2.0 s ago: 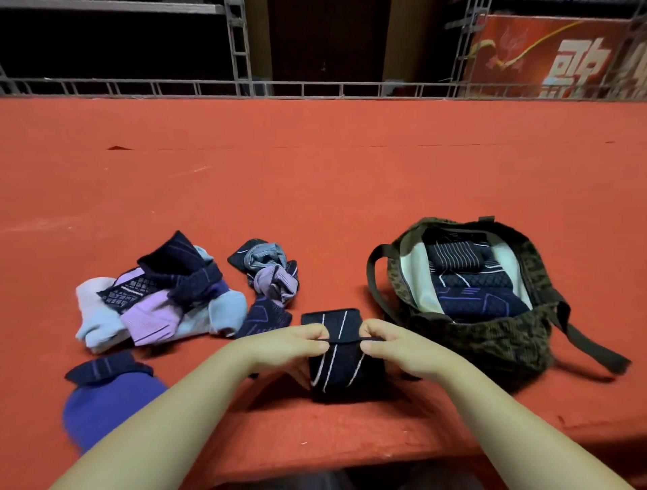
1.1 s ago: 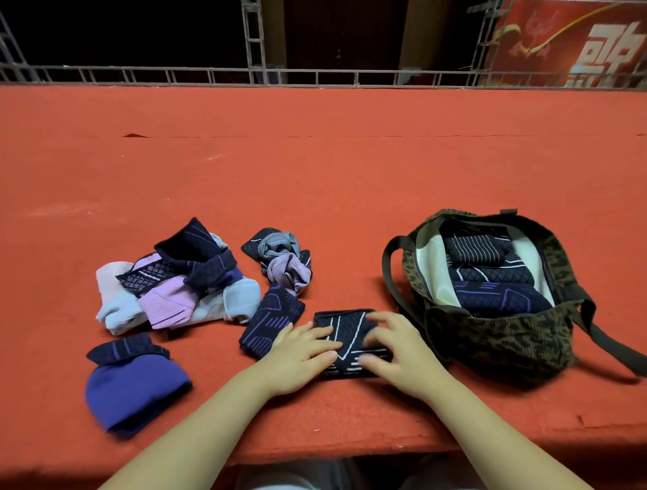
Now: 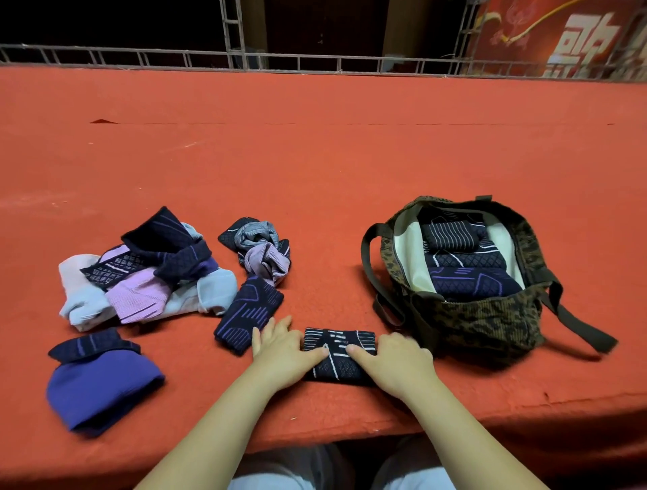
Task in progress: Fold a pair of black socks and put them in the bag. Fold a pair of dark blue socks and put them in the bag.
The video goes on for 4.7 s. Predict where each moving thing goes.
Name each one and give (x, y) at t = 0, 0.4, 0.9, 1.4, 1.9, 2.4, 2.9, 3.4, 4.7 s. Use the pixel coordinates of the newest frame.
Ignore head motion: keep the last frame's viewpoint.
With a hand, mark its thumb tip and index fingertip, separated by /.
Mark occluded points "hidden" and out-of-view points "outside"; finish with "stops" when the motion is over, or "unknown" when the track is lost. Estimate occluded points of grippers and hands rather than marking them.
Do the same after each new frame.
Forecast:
black sock with white lines: (340, 356) (414, 264) (459, 267) (474, 262) stops
dark blue sock with purple lines: (248, 313) (248, 313) (248, 313) (248, 313) (252, 316) (261, 298) (311, 230) (326, 340) (326, 352)
left hand: (325, 344)/(306, 335) (388, 255)/(393, 258) (448, 254)/(429, 262) (319, 271)/(317, 280) (250, 319)/(239, 323) (242, 297)/(247, 316) (295, 212)/(287, 181) (305, 336)/(291, 301) (305, 348)/(307, 348)
right hand: (350, 343)/(373, 344) (432, 252)/(448, 241) (478, 251)/(513, 254) (380, 252)/(395, 233) (277, 295)/(286, 289) (277, 270)/(283, 276) (342, 186)/(333, 191) (343, 311)/(347, 328) (346, 361)/(349, 356)

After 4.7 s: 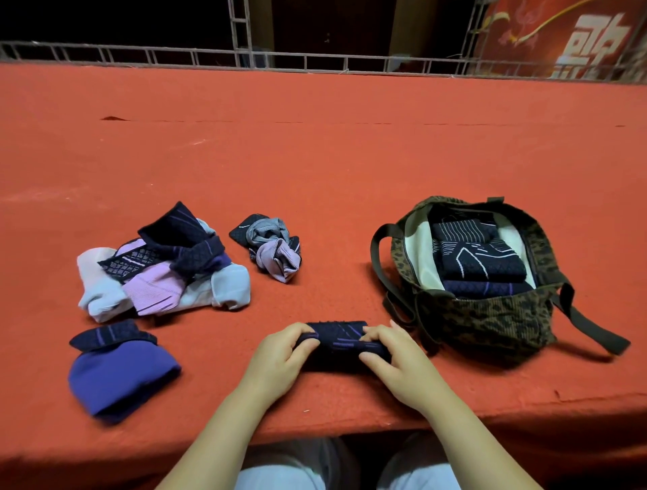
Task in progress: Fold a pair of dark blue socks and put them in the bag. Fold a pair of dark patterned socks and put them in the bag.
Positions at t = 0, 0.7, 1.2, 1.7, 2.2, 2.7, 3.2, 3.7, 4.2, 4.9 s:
dark blue sock with purple lines: (339, 345) (344, 364) (406, 274) (468, 215) (461, 210) (465, 209) stops
dark patterned sock with lilac lining: (278, 259) (278, 259) (278, 259) (278, 259) (278, 259) (278, 259) (278, 259) (278, 259) (284, 279) (316, 337)
left hand: (318, 341)/(319, 341) (327, 341)/(303, 354) (377, 259)/(371, 252) (445, 212)/(441, 209) (443, 197)/(434, 201) (443, 204)/(425, 200) (343, 242)/(345, 245) (273, 281)/(279, 284) (282, 273)/(283, 272) (295, 291)/(294, 291)
right hand: (357, 355)/(361, 350) (357, 337)/(379, 352) (422, 257)/(434, 239) (480, 208)/(479, 209) (481, 200)/(490, 193) (488, 183)/(496, 208) (383, 208)/(389, 220) (295, 236)/(295, 244) (289, 251)/(270, 277) (310, 303)/(323, 321)

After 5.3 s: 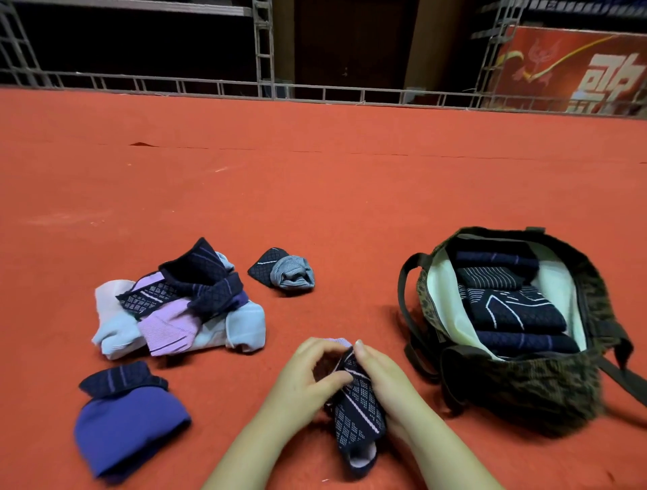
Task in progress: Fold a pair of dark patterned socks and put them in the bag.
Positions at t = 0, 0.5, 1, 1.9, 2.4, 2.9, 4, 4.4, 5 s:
dark patterned sock with lilac lining: (355, 404) (360, 406) (358, 403) (342, 394) (337, 419) (351, 405) (352, 233) (349, 353) (349, 375)
left hand: (352, 377)/(353, 352) (336, 353)/(336, 364) (317, 339)/(321, 323) (311, 317)/(301, 288) (323, 323)/(321, 336) (321, 312)/(307, 322) (334, 194)/(324, 182) (317, 392)/(318, 376) (322, 348)/(322, 365)
right hand: (347, 345)/(328, 357) (348, 342)/(335, 355) (370, 364)/(382, 375) (351, 326)/(356, 337) (348, 348)/(360, 352) (363, 303)/(378, 316) (374, 198)/(393, 194) (373, 406)/(381, 381) (367, 342)/(371, 353)

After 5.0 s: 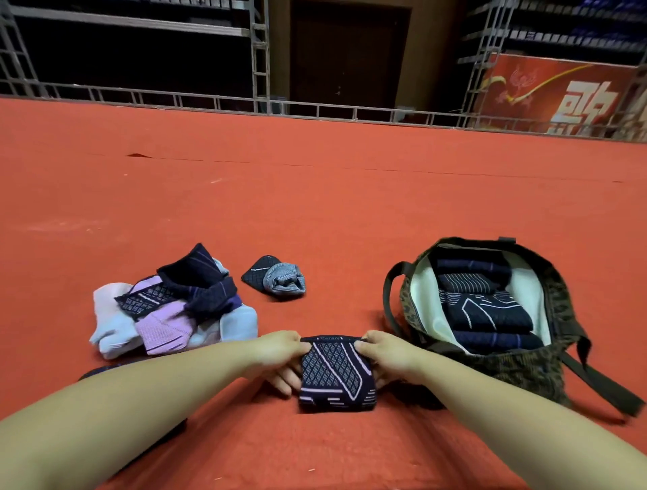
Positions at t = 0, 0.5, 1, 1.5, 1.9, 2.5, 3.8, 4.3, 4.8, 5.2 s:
dark patterned sock with lilac lining: (337, 374) (338, 369) (332, 366) (337, 388) (338, 395) (395, 351) hidden hidden hidden (494, 360)
leopard print tote bag: (485, 323) (485, 323) (485, 323) (485, 323) (485, 323) (485, 323) hidden hidden hidden (497, 334)
left hand: (311, 348)/(311, 364) (334, 403)/(338, 361) (322, 407)/(338, 363) (323, 374)/(317, 378) (324, 390)/(306, 380) (388, 345)/(386, 333) unknown
right hand: (354, 342)/(357, 352) (344, 339)/(357, 335) (353, 374)/(351, 374) (350, 365)/(355, 368) (352, 379)/(367, 383) (405, 337)/(392, 341) unknown

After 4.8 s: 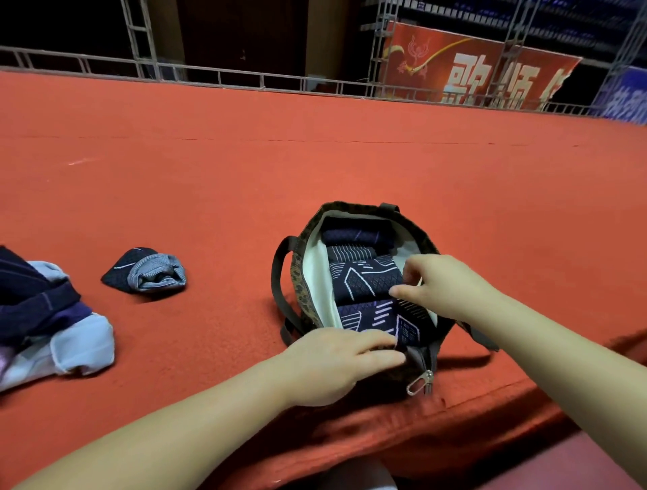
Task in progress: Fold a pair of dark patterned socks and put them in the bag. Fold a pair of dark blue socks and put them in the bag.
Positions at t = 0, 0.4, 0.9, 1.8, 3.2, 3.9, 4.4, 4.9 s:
dark patterned sock with lilac lining: hidden (365, 326) (365, 334) (383, 330) (398, 321) (388, 321) (380, 321) (380, 321)

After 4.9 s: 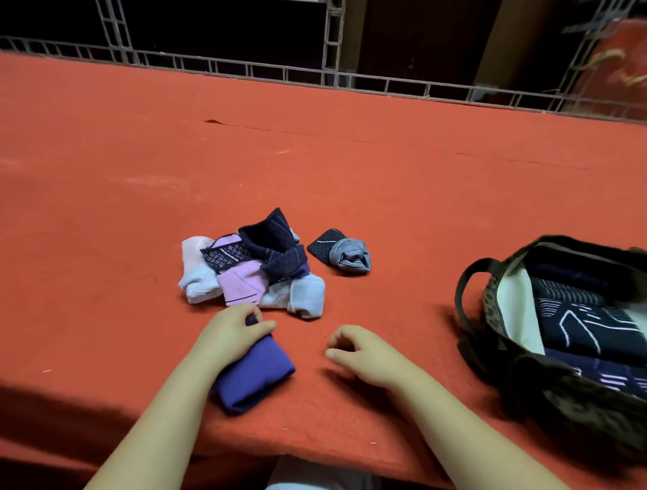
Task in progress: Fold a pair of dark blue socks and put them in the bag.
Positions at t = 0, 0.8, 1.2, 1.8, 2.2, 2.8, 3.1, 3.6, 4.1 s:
dark blue sock with purple lining: (250, 366) (379, 350) (383, 350) (414, 354) (408, 380) (436, 354) (443, 387) (457, 386) (490, 365)
left hand: (275, 323)/(260, 329) (352, 309)/(346, 322) (332, 295)/(340, 305) (388, 313)/(383, 317) (417, 338)/(399, 341) (401, 314)/(391, 322) (420, 355)/(425, 340) (380, 293)/(377, 311) (465, 271)/(454, 268)
right hand: (324, 354)/(329, 351) (373, 352)/(367, 311) (401, 356)/(425, 361) (410, 315)/(432, 339) (421, 321)/(385, 334) (452, 303)/(423, 322) (432, 309)/(391, 322) (443, 339)/(434, 355) (458, 307)/(447, 281)

